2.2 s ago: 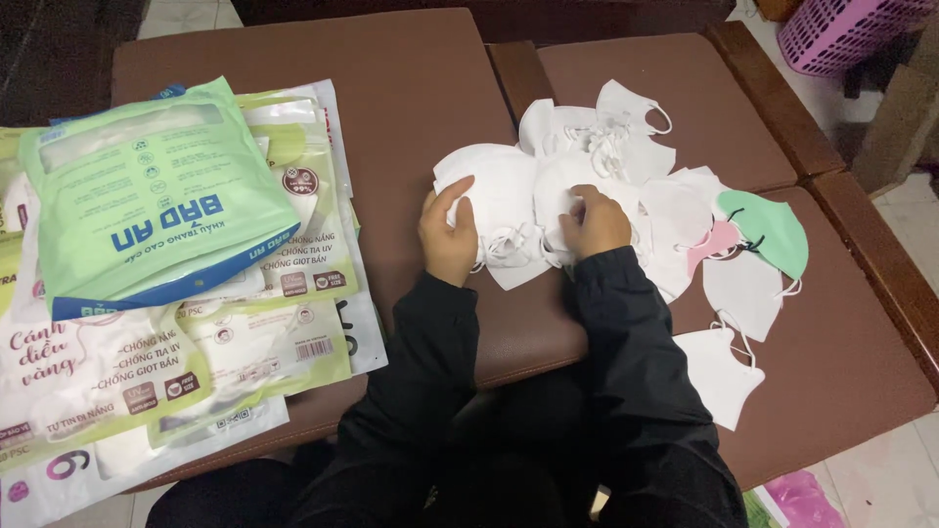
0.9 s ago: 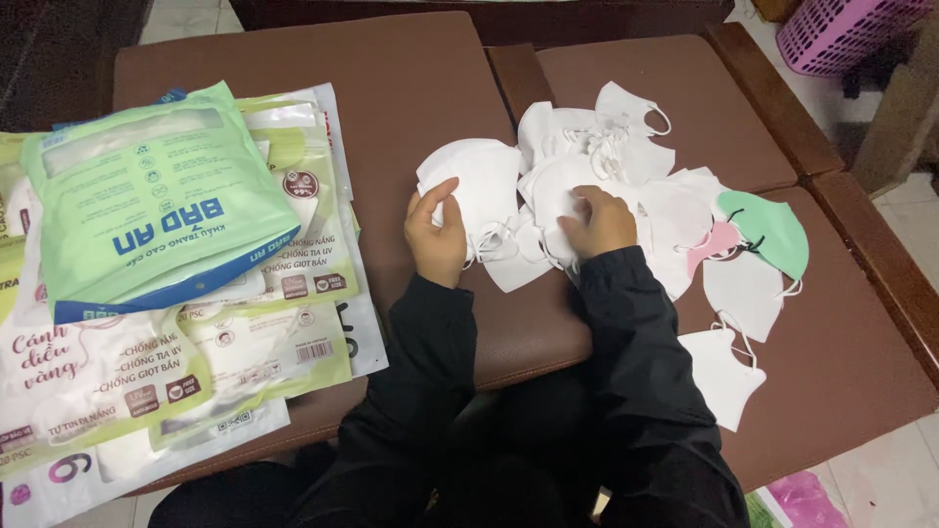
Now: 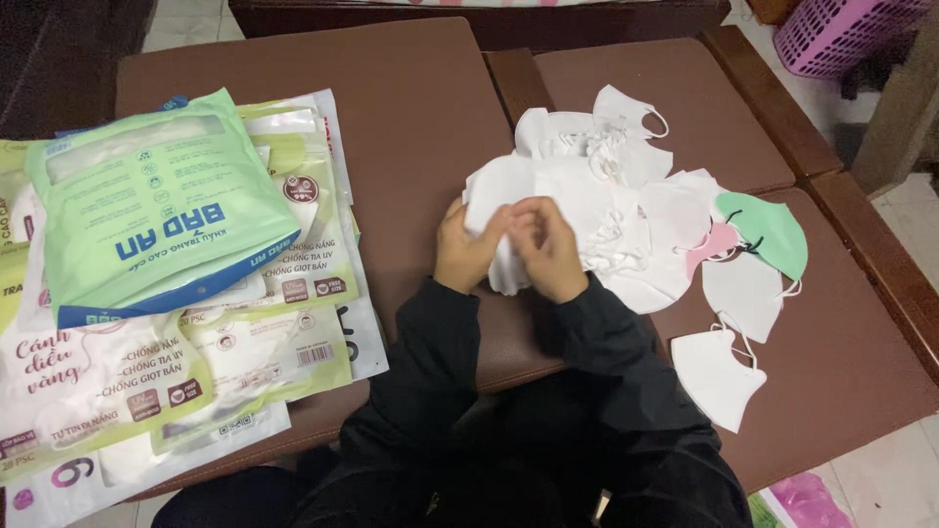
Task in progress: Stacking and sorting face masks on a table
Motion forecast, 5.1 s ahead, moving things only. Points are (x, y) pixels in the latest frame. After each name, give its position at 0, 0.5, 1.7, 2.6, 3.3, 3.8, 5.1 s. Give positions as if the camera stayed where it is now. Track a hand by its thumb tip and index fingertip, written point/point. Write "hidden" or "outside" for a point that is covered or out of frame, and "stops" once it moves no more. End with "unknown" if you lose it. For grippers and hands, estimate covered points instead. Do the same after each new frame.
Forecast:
stack of white face masks: (491, 217) (478, 218) (476, 218) (469, 221) (480, 230) stops
white folded face mask: (503, 198) (484, 203) (480, 203) hidden hidden hidden hidden
white folded face mask: (575, 198) (575, 198) (565, 196) (506, 203) (490, 217) (482, 211) hidden
white folded face mask: hidden hidden hidden hidden (565, 203) (562, 204) (507, 250)
left hand: (513, 210)/(498, 205) (464, 197)/(463, 199) (460, 192)/(463, 197) (511, 212)/(500, 188) (459, 216)/(484, 219) (455, 210)/(473, 195) (509, 230)/(485, 200)
right hand: (512, 225)/(515, 207) (559, 229)/(571, 199) (562, 217)/(573, 190) (498, 231)/(503, 216) (572, 220)/(575, 206) (582, 213)/(611, 189) (574, 218)/(603, 194)

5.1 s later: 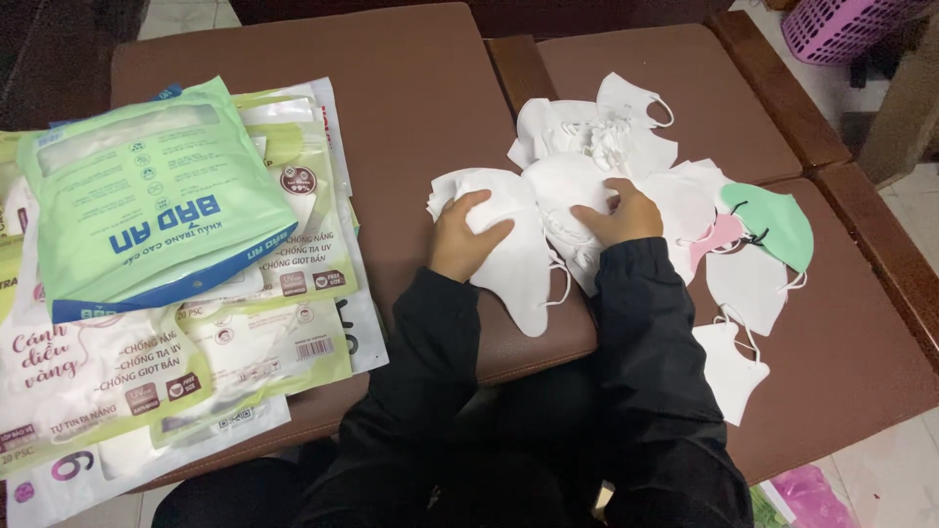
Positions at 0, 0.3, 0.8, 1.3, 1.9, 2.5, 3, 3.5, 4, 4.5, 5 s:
stack of white face masks: (481, 217) (482, 221) (480, 205) (473, 199) (475, 201) (476, 200) (477, 204) (487, 217) stops
white folded face mask: (511, 242) (507, 236) (520, 278) hidden hidden hidden hidden hidden hidden hidden hidden
white folded face mask: (568, 191) (587, 174) (521, 205) (495, 206) (494, 208) (494, 206) hidden hidden hidden hidden hidden
white folded face mask: hidden hidden hidden (569, 203) (565, 208) (606, 165) (487, 196) (488, 195) hidden hidden hidden
white folded face mask: hidden hidden hidden hidden hidden hidden (571, 181) (578, 186) (519, 171) (494, 184) (480, 177)
white folded face mask: hidden hidden hidden hidden hidden hidden hidden hidden (597, 180) (578, 181) (592, 140)
left hand: (513, 221)/(488, 191) (487, 215)/(493, 199) (483, 183)/(491, 188) (470, 205)/(453, 174) (470, 206)/(456, 175) (468, 206)/(457, 178) (474, 202)/(451, 176) (479, 211)/(488, 193) (508, 204)/(501, 197) (475, 193)/(468, 189) (463, 189)/(458, 180)
right hand: (578, 209)/(608, 185) (605, 182)/(625, 158) (540, 210)/(548, 183) (574, 210)/(610, 180) (554, 226)/(584, 189) (648, 156)/(647, 157) (578, 183)/(593, 170) (599, 203)/(615, 196) (541, 191)/(559, 174) (580, 203)/(611, 174) (612, 166)/(617, 167)

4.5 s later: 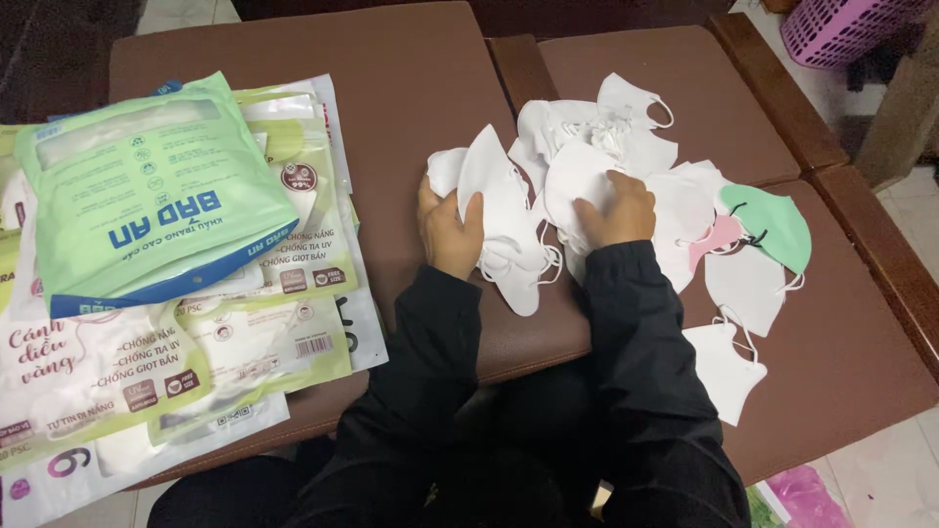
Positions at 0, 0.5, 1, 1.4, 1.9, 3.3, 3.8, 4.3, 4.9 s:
stack of white face masks: (484, 220) (488, 218) (484, 214) (457, 180) (450, 179) (469, 182) (489, 185) (445, 179) (432, 179)
white folded face mask: (493, 183) (479, 176) (458, 161) (411, 152) (406, 148) (427, 149) hidden hidden hidden
white folded face mask: (577, 180) (591, 140) (506, 173) (469, 151) (467, 154) hidden hidden hidden hidden
white folded face mask: hidden hidden hidden (512, 257) (581, 153) (495, 186) (488, 166) hidden hidden
white folded face mask: hidden hidden (595, 199) (595, 199) hidden (600, 179) (529, 214) (455, 168) (441, 164)
left hand: (474, 192)/(467, 188) (462, 188)/(457, 179) (480, 195)/(444, 162) (439, 188)/(443, 174) (432, 194)/(433, 173) (437, 188)/(444, 184) (478, 194)/(482, 171) (430, 177)/(382, 151) (413, 186)/(407, 170)
right hand: (578, 203)/(610, 174) (611, 166)/(616, 167) (520, 202)/(525, 206) (504, 234)/(525, 205) (612, 163)/(615, 163) (662, 159)/(665, 159) (572, 179)/(571, 186) (522, 199)/(542, 177) (570, 199)/(568, 191)

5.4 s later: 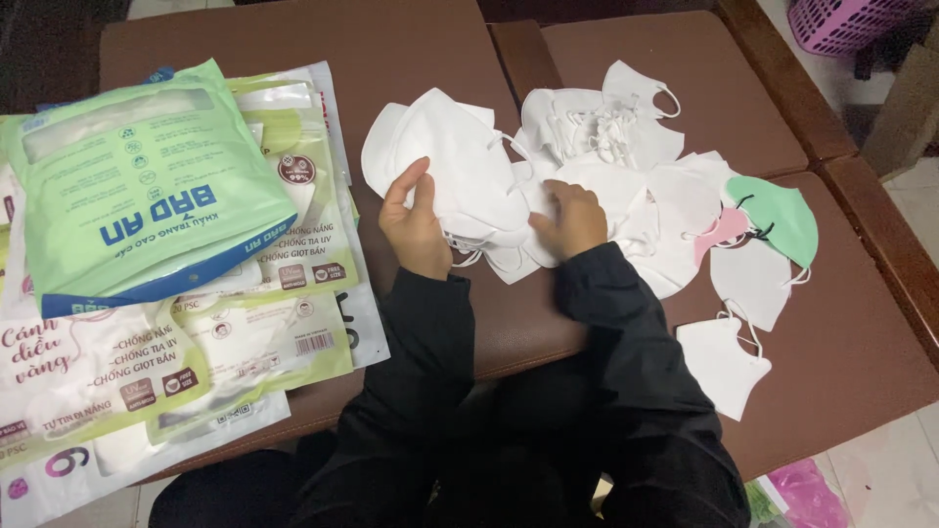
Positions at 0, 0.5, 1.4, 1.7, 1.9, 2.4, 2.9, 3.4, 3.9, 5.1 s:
stack of white face masks: (437, 173) (446, 176) (532, 171) (545, 179) (531, 183) (567, 198) (510, 171) (503, 162) (531, 176) (485, 158)
white folded face mask: (540, 198) (543, 204) (536, 205) (533, 212) (527, 214) (553, 232) (521, 171) (510, 161) (532, 172) hidden
white folded face mask: hidden hidden hidden hidden hidden hidden (569, 185) (555, 195) (592, 139) (501, 162)
left hand: (424, 179)/(420, 162) (432, 180)/(428, 164) (529, 192)/(521, 165) (552, 228)/(544, 171) (548, 210)/(536, 173) (588, 198)/(573, 175) (489, 181)/(456, 131) (488, 173)/(486, 155) (509, 167)/(513, 158) (476, 173)/(475, 159)
right hand: (531, 214)/(548, 186) (538, 207)/(562, 177) (556, 172)/(565, 161) (544, 178)/(549, 161) (539, 178)/(539, 165) (576, 169)/(568, 173) (572, 171)/(583, 155) (564, 183)/(563, 185) (614, 145)/(626, 138) (543, 198)/(556, 183)

